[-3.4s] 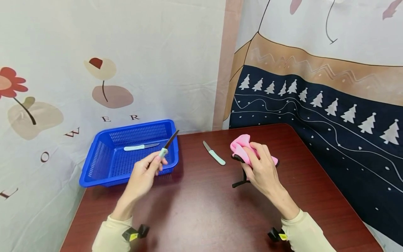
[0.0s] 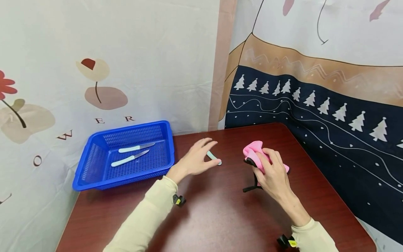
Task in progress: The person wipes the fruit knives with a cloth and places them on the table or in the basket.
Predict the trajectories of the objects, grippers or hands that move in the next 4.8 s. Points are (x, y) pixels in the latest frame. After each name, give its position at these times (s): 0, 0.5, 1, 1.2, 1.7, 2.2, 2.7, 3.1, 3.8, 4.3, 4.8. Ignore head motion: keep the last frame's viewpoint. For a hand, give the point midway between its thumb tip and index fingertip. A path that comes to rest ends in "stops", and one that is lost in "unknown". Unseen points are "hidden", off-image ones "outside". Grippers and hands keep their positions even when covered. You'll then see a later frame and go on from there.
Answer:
fruit knife with mint handle: (210, 155) (210, 155) (210, 154) (209, 153) (210, 158) (206, 157) (206, 158) (204, 163) (207, 174) (213, 169) (213, 170)
pink cloth with black trim: (258, 156) (260, 159) (257, 162) (255, 163) (254, 163) (253, 163) (241, 161) (227, 160) (219, 165) (229, 157) (241, 150)
left hand: (212, 152) (211, 156) (211, 159) (208, 161) (199, 161) (196, 162) (198, 164) (197, 169) (203, 177) stops
right hand: (249, 160) (251, 162) (247, 166) (246, 168) (246, 169) (245, 169) (233, 166) (218, 166) (211, 170) (219, 162) (231, 154)

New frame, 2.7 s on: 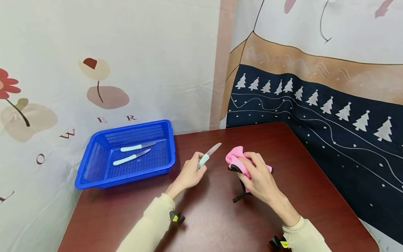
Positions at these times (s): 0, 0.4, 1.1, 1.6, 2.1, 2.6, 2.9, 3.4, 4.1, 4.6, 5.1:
fruit knife with mint handle: (206, 157) (204, 163) (206, 173) (212, 169) (212, 169) (210, 168) (204, 173) (204, 173) (208, 169) (207, 168) (204, 166)
pink cloth with black trim: (242, 160) (228, 160) (219, 165) (229, 157) (241, 150) (232, 155) (219, 165) (218, 166) (228, 156) (240, 149) (236, 150)
left hand: (199, 163) (197, 169) (203, 177) (204, 176) (203, 178) (202, 176) (201, 177) (201, 179) (202, 179) (200, 177) (199, 175)
right hand: (233, 166) (219, 166) (211, 169) (220, 162) (231, 153) (223, 160) (213, 169) (210, 170) (219, 162) (231, 153) (227, 156)

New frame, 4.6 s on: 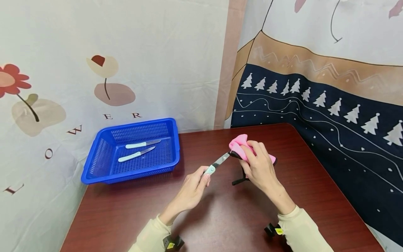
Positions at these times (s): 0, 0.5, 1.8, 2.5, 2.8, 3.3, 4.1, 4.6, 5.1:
pink cloth with black trim: (245, 149) (241, 150) (230, 156) (248, 147) (243, 150) (222, 167) (224, 163) (233, 156) (247, 147)
right hand: (235, 153) (231, 156) (221, 161) (238, 151) (234, 155) (214, 170) (216, 167) (223, 161) (238, 151)

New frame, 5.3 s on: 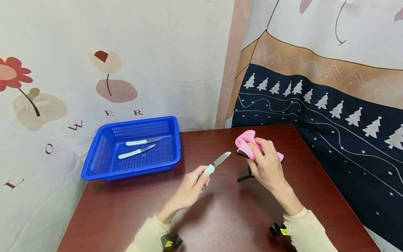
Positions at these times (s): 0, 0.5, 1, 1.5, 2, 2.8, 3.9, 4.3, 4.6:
fruit knife with mint handle: (212, 167) (212, 167) (208, 170) (212, 168) (212, 168) (210, 164) (205, 173) (208, 171) (212, 168)
pink cloth with black trim: (251, 146) (229, 161) (222, 167) (230, 160) (237, 154) (251, 148) (223, 169) (226, 165) (233, 158)
right hand: (242, 150) (221, 165) (214, 171) (222, 165) (228, 159) (242, 153) (214, 172) (217, 168) (224, 162)

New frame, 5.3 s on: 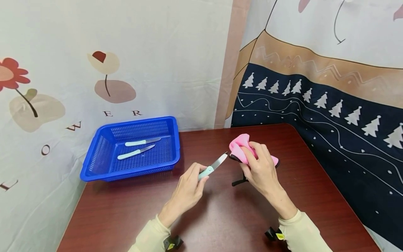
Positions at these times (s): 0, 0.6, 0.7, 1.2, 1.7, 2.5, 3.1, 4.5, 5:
fruit knife with mint handle: (212, 168) (203, 174) (203, 174) (211, 170) (212, 170) (206, 173) (209, 170) (211, 170) (203, 175)
pink cloth with black trim: (246, 150) (221, 170) (222, 169) (230, 161) (239, 153) (223, 168) (227, 165) (234, 159) (221, 171)
right hand: (236, 154) (213, 173) (213, 172) (222, 165) (229, 158) (216, 172) (218, 169) (225, 164) (213, 175)

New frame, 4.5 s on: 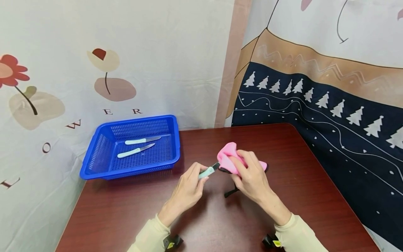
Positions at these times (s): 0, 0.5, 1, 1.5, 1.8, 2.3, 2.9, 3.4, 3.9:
fruit knife with mint handle: (212, 169) (203, 175) (211, 170) (212, 170) (211, 170) (212, 169) (203, 174) (206, 172) (211, 169)
pink cloth with black trim: (234, 159) (222, 170) (230, 163) (237, 156) (248, 150) (235, 157) (222, 170) (225, 166) (233, 158)
right hand: (225, 163) (213, 175) (221, 168) (228, 161) (237, 154) (226, 162) (214, 175) (216, 170) (225, 163)

